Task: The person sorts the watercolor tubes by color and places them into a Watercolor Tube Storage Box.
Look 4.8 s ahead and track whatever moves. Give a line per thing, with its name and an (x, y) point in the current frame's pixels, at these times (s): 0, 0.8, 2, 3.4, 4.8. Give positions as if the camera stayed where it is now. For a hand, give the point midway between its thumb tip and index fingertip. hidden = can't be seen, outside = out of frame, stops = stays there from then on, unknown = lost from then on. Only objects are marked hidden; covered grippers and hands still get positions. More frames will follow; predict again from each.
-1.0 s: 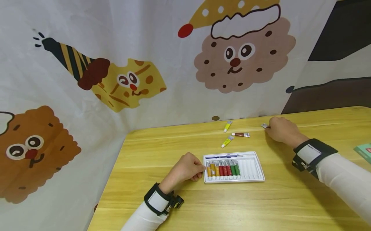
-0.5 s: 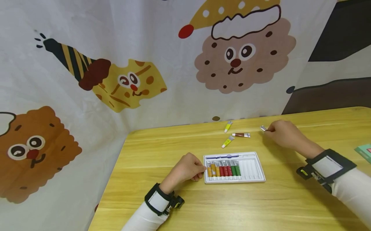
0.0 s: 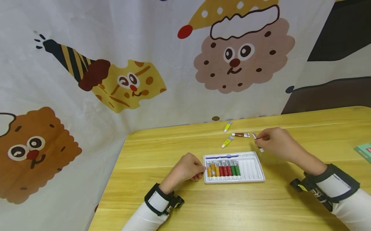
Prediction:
brown paint tube: (258, 142) (242, 167) stops
brown paint tube: (241, 135) (241, 135) (241, 135) (240, 135) (260, 136)
right hand: (258, 142) (241, 166) (245, 175) (246, 135) (268, 138)

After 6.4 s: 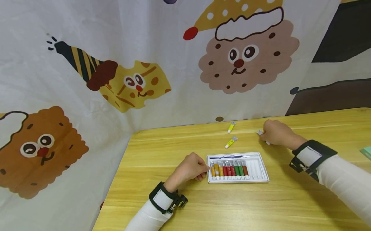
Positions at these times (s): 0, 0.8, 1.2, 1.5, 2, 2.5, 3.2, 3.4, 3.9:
brown paint tube: (263, 137) (256, 144) (253, 156) (251, 164) (248, 168) stops
right hand: (266, 140) (256, 147) (252, 157) (249, 164) (249, 166) (249, 169) (250, 174) (251, 174) (254, 174)

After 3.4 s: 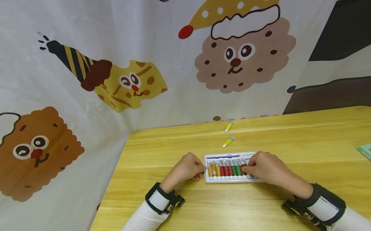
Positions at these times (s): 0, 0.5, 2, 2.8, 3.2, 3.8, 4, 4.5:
yellow paint tube: (228, 142) (228, 142) (228, 142) (228, 142) (230, 143) (235, 140) (236, 140) (246, 136)
right hand: (248, 173) (251, 174) (250, 173) (234, 143) (233, 142) (238, 143) (240, 141) (247, 139)

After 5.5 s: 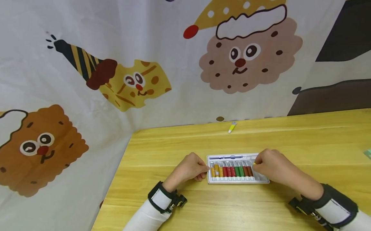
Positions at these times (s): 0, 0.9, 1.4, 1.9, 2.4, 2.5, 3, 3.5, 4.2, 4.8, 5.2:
yellow paint tube: (232, 128) (232, 128) (232, 128) (232, 128) (232, 128) (232, 128) (232, 128) (232, 128) (231, 128) (242, 131) (248, 132)
right hand: (261, 169) (258, 172) (260, 177) (259, 177) (259, 177) (259, 177) (259, 176) (254, 169) (232, 137) (243, 139) (251, 132)

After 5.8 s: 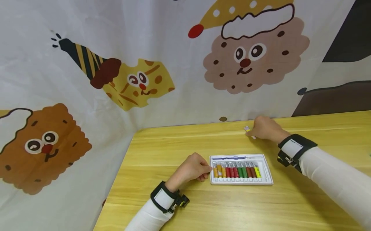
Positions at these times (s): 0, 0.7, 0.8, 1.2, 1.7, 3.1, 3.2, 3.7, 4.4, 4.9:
yellow paint tube: (250, 132) (257, 134) (259, 134) (264, 144) (263, 161) (262, 171) stops
right hand: (255, 135) (261, 138) (262, 138) (266, 148) (264, 167) (266, 177) stops

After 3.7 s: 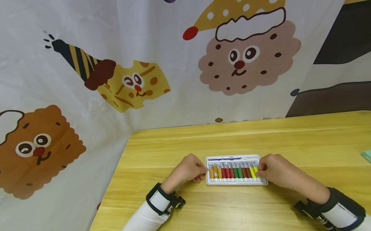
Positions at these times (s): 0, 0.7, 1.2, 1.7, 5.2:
mint green cardboard paint box: (367, 156) (367, 156) (367, 156) (367, 156) (323, 151)
right hand: (261, 177) (261, 176) (261, 176) (261, 177) (332, 152)

